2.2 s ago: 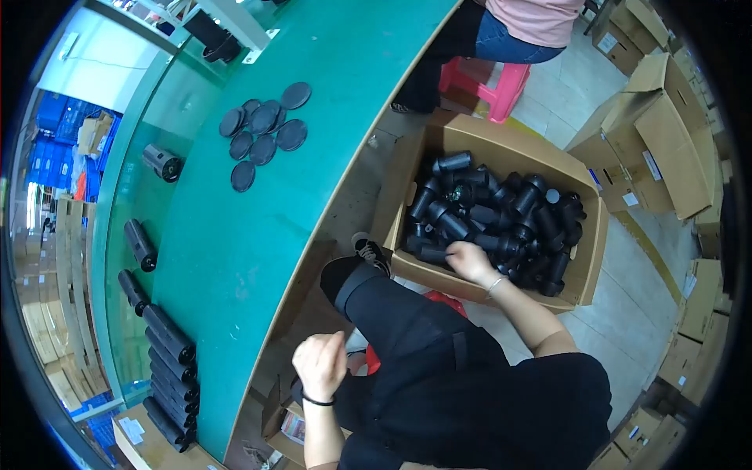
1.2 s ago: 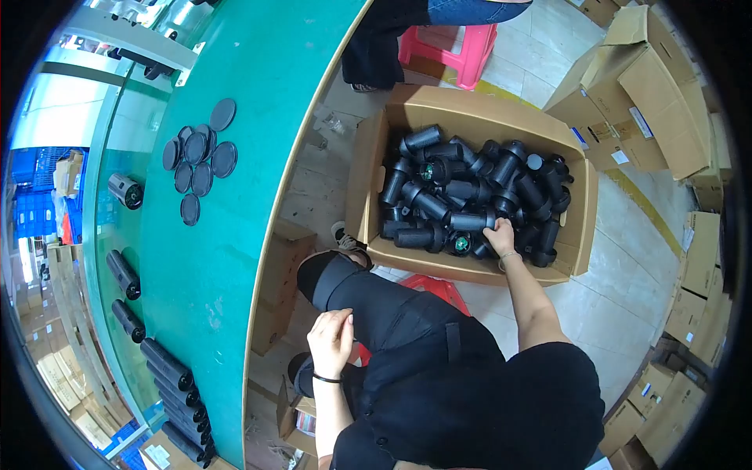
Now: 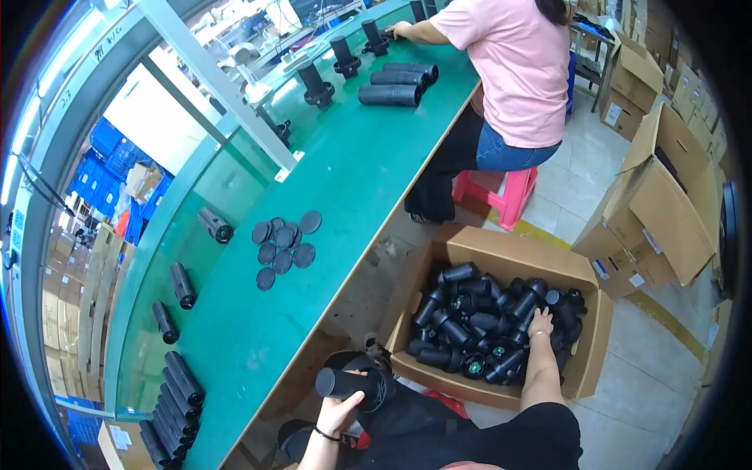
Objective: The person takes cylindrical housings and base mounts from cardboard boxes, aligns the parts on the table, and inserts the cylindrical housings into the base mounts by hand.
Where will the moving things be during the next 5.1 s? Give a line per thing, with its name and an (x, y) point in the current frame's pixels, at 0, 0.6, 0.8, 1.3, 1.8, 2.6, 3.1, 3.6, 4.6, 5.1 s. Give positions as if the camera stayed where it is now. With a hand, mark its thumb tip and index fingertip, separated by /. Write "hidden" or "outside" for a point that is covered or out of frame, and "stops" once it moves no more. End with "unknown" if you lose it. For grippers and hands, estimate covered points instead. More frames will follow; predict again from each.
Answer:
black base mount with ring collar: (353, 387) (323, 389) (252, 374) (193, 344) (196, 363) (189, 393) (199, 361) (196, 354) (127, 363) (141, 359)
black base mount with ring collar: hidden (551, 341) (549, 348) (384, 295) (168, 271) (156, 323) (156, 303) stops
left hand: (365, 395)/(358, 374) (329, 421)/(329, 381) (245, 411)/(243, 361) (160, 355)/(177, 340) (162, 382)/(175, 365) (155, 418)/(163, 392) (162, 381)/(173, 365) (165, 378)/(168, 354) (202, 376)/(201, 368) (192, 376)/(190, 364)
right hand: (535, 320)/(539, 309) (552, 344)/(562, 331) (549, 352)/(561, 340) (309, 330)/(309, 299) (113, 315)/(108, 298) (130, 346)/(123, 336) (124, 352)/(138, 353) (150, 372)/(147, 351) (114, 377)/(102, 362) (127, 373)/(118, 364)

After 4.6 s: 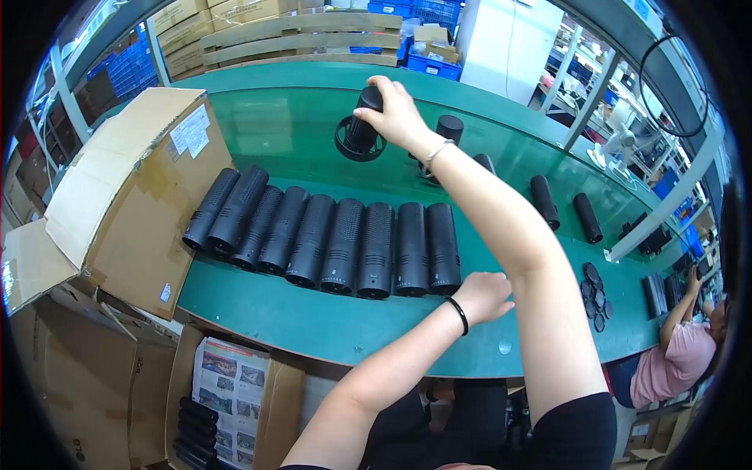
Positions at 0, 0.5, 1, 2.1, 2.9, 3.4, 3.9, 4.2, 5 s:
black base mount with ring collar: (363, 123) (358, 139) (382, 139) stops
black base mount with ring collar: hidden hidden hidden (526, 415) (544, 430) (545, 431) (580, 332) (548, 251) (536, 241)
left hand: (511, 302)/(507, 291) (515, 295)/(517, 280) (514, 315)/(515, 299) (559, 384)/(560, 380) (559, 392)/(563, 390) (561, 421)/(553, 416) (595, 352)/(587, 309) (564, 268)/(555, 230) (522, 266)/(521, 247)
right hand: (359, 112)/(373, 82) (351, 128)/(351, 106) (537, 267)/(526, 249) (519, 425)/(523, 424) (545, 438)/(547, 435) (551, 452)/(554, 437) (498, 419)/(500, 414) (488, 419)/(498, 406) (505, 439)/(514, 426)

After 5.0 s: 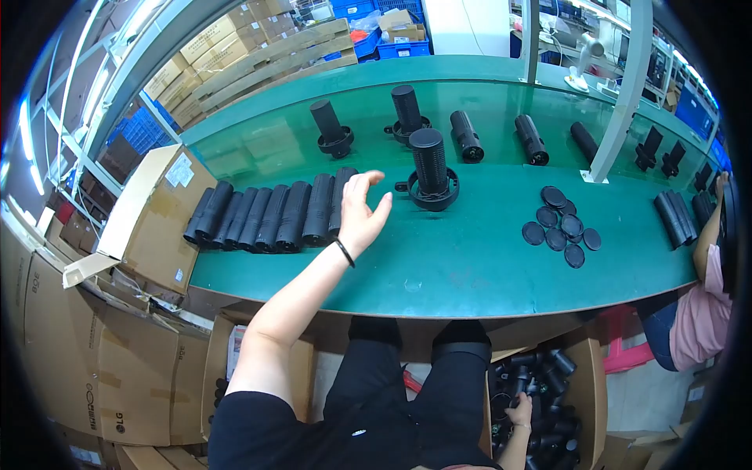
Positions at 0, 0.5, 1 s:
black base mount with ring collar: (513, 396) (635, 361) (493, 180)
black cylindrical housing: (342, 199) (346, 199) (337, 159)
left hand: (388, 196)/(379, 178) (358, 219)/(355, 198) (321, 170)/(336, 157)
right hand: (506, 411)/(518, 395) (640, 387)/(663, 374) (505, 167)/(522, 136)

